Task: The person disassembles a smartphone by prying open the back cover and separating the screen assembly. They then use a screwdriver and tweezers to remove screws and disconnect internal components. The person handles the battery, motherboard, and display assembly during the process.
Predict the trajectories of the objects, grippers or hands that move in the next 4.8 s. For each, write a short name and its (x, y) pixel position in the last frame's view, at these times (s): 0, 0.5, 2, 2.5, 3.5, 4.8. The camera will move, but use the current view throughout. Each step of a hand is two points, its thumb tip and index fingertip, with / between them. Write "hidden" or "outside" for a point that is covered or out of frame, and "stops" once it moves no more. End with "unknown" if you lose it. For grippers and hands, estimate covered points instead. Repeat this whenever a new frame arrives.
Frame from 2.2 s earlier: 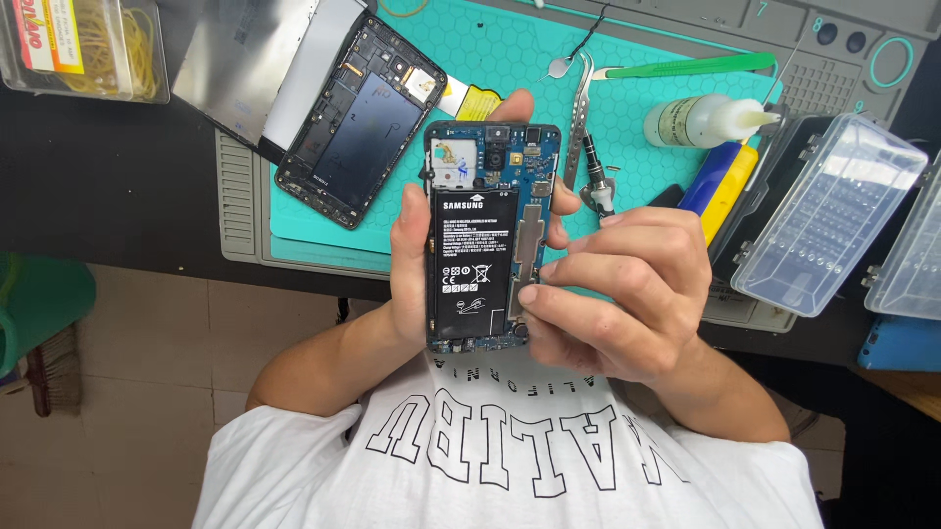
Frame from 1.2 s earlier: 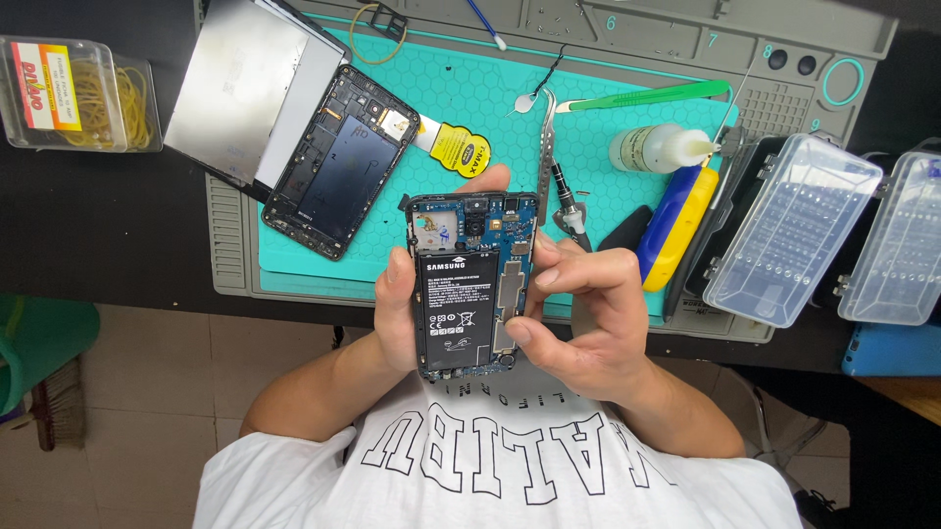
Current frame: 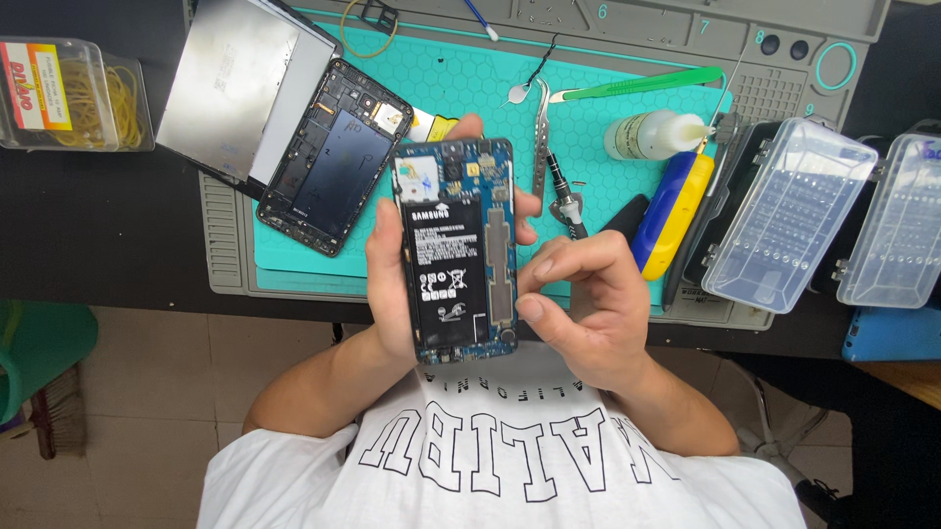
opened Samsung phone with exposed battery: (457, 250) (446, 229) (426, 214) (471, 262) (479, 271) (473, 340)
left hand: (385, 210)/(477, 134) (361, 184)/(443, 103) (350, 221)/(419, 103) (406, 313)/(499, 226) (428, 329)/(504, 238) (389, 304)/(523, 227)
right hand: (527, 306)/(554, 286) (532, 332)/(563, 283) (513, 303)/(551, 283) (505, 276)/(566, 267) (509, 272)/(558, 295) (528, 304)/(569, 289)

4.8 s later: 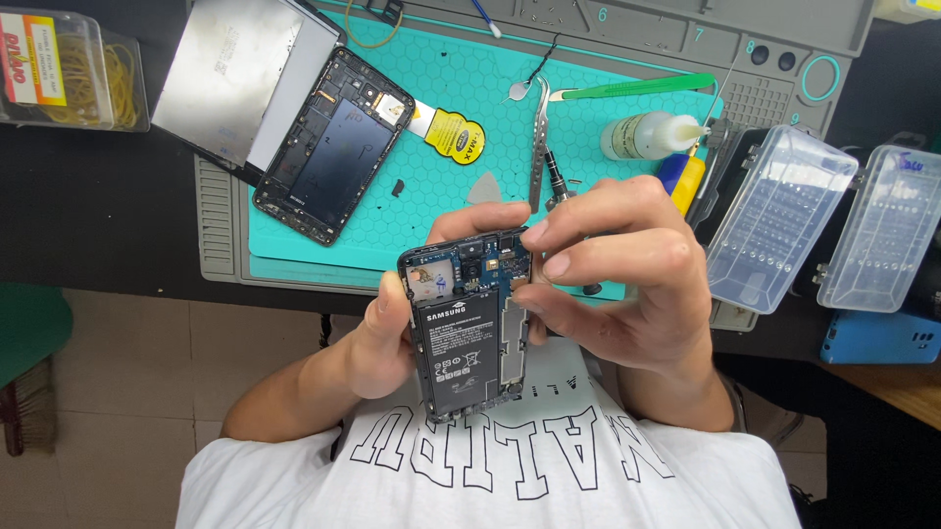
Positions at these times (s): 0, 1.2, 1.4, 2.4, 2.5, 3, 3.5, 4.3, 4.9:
opened Samsung phone with exposed battery: (470, 326) (461, 310) (462, 310) (390, 219) (399, 226) (443, 252) (476, 207) (464, 205) (464, 205)
black and gray precision screwdriver: (560, 193) (560, 193) (560, 193) (568, 213) (568, 214) (613, 241) (608, 226) (458, 188) (432, 197)
left hand: (392, 287)/(521, 220) (380, 252)/(514, 206) (379, 253)/(516, 210) (307, 176)/(413, 111) (313, 179)/(422, 114) (377, 208)/(479, 161) (441, 169)/(455, 116) (461, 208)/(463, 195) (429, 214)/(427, 200)
right hand: (525, 293)/(566, 278) (524, 296)/(578, 232) (523, 301)/(589, 230) (565, 257)/(611, 242) (585, 248)/(612, 239) (646, 262)/(634, 240) (604, 259)/(616, 243) (537, 196)/(532, 202) (523, 146)/(545, 152)

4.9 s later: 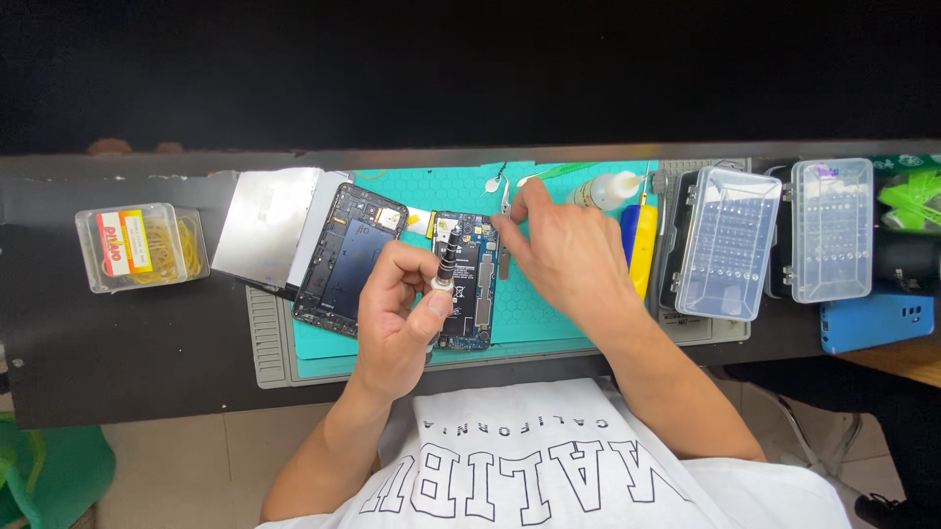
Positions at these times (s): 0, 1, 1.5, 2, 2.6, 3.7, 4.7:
black and gray precision screwdriver: (443, 284) (466, 291) (468, 289) (462, 288) (460, 287) (455, 286) (445, 285)
curved metal tweezers: (504, 231) (543, 252) (537, 258) (556, 252) (546, 255) (542, 272) (553, 256)
left hand: (443, 297)/(439, 286) (469, 309)/(462, 288) (471, 310)/(464, 289) (466, 308)/(458, 287) (467, 307)/(456, 284) (473, 301)/(445, 282) (464, 296)/(434, 281)
right hand: (506, 227)/(526, 227) (545, 273)/(544, 251) (536, 284)/(534, 260) (554, 274)/(555, 255) (542, 278)/(541, 252) (520, 292)/(532, 280) (537, 275)/(552, 262)

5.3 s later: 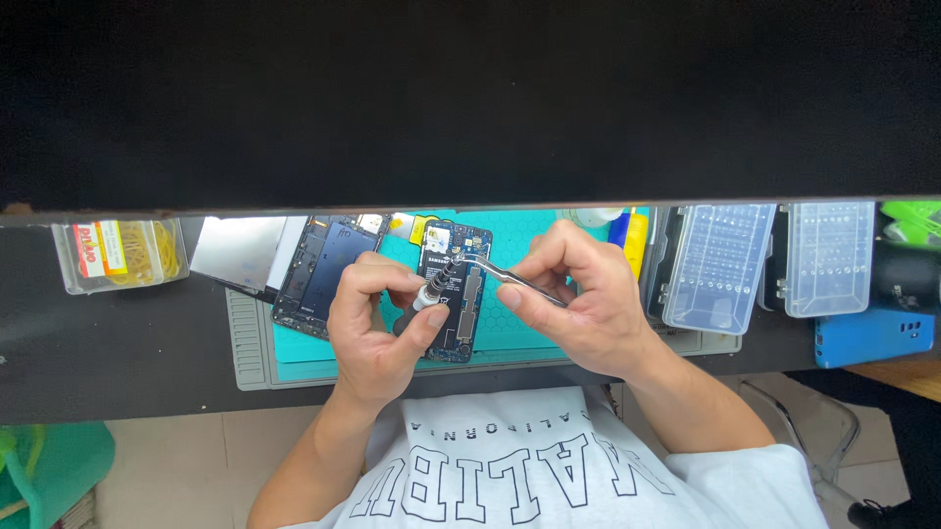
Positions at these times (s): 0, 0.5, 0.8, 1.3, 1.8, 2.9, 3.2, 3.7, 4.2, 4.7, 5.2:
curved metal tweezers: (519, 282) (517, 279) (525, 277) (521, 283) (523, 282) (570, 255) (550, 264) (526, 278) stops
right hand: (504, 296)/(517, 286) (508, 293)/(522, 285) (515, 291)/(529, 284) (509, 296)/(523, 288) (512, 294)/(526, 286) (558, 268)/(575, 261) (539, 274)/(552, 268) (516, 291)/(527, 282) (516, 291)/(529, 277) (517, 291)/(529, 286) (518, 294)/(533, 286)

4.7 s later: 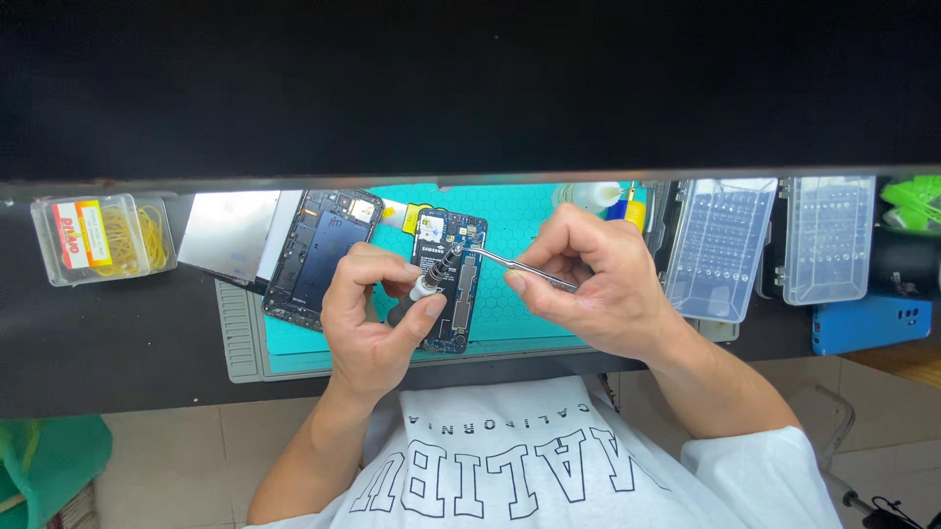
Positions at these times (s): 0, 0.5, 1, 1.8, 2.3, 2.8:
black and gray precision screwdriver: (423, 287) (422, 288) (425, 288) (427, 286) (410, 253) (410, 238)
curved metal tweezers: (525, 269) (527, 267) (526, 271) (529, 271) (518, 260) (498, 258)
left hand: (444, 299)/(413, 281) (442, 301)/(414, 281) (443, 303)/(415, 282) (444, 304)/(418, 282) (425, 262)/(408, 245) (419, 285)/(415, 256)
right hand: (513, 279)/(524, 274) (513, 281)/(529, 273) (513, 281)/(527, 277) (514, 280)/(527, 276) (515, 269)/(518, 254) (519, 274)/(514, 273)

